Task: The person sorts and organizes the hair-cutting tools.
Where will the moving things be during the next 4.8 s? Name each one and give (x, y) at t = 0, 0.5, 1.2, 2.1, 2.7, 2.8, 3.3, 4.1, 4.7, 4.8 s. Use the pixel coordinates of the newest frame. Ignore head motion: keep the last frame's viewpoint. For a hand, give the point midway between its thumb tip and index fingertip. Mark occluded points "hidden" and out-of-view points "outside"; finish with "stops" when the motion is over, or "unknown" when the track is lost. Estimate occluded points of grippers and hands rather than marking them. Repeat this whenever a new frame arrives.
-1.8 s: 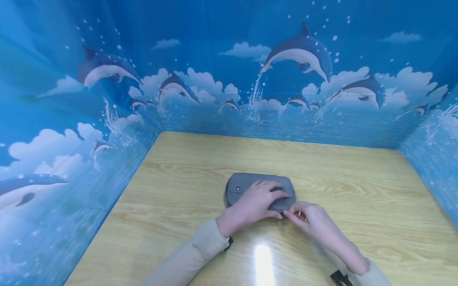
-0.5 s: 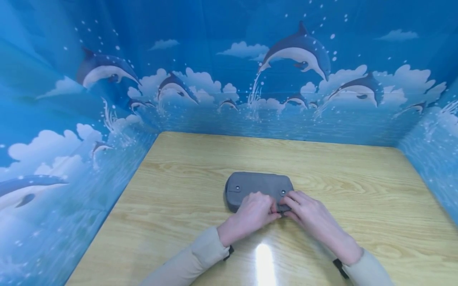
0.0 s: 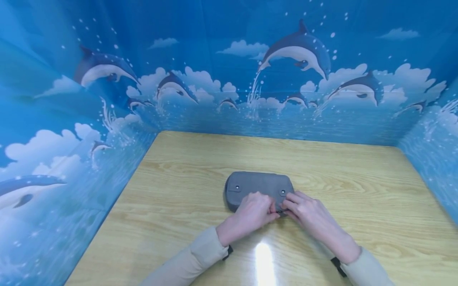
left hand: (276, 216) (274, 216) (272, 216) (267, 216) (257, 215) (256, 216) (251, 215) (243, 214) (236, 213) (233, 212)

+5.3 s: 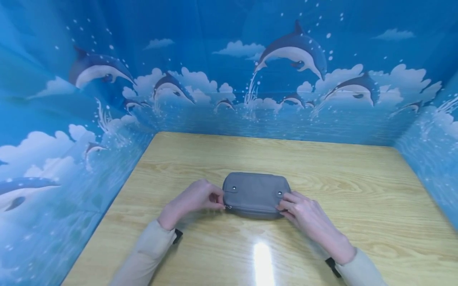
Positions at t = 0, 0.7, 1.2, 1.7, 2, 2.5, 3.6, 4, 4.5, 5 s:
left hand: (222, 209) (215, 199) (218, 200) (218, 200) (219, 200) (220, 195) (221, 179) (223, 175) (226, 172) (228, 170)
right hand: (279, 212) (277, 212) (237, 204) (228, 203) (227, 204) (227, 205) (228, 206) (229, 204) (232, 203) (232, 203)

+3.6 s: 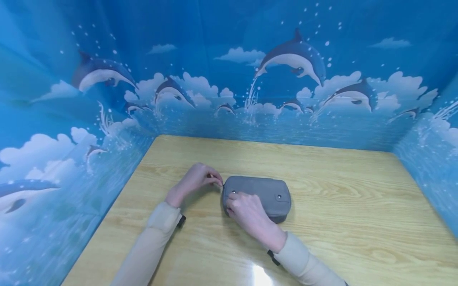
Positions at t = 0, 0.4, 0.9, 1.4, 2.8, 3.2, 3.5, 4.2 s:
left hand: (221, 182) (223, 178) (226, 175) (228, 173) (231, 177) (229, 178) (230, 178) (239, 177)
right hand: (228, 209) (228, 208) (232, 206) (232, 207) (231, 212) (261, 188) (279, 188) (287, 188)

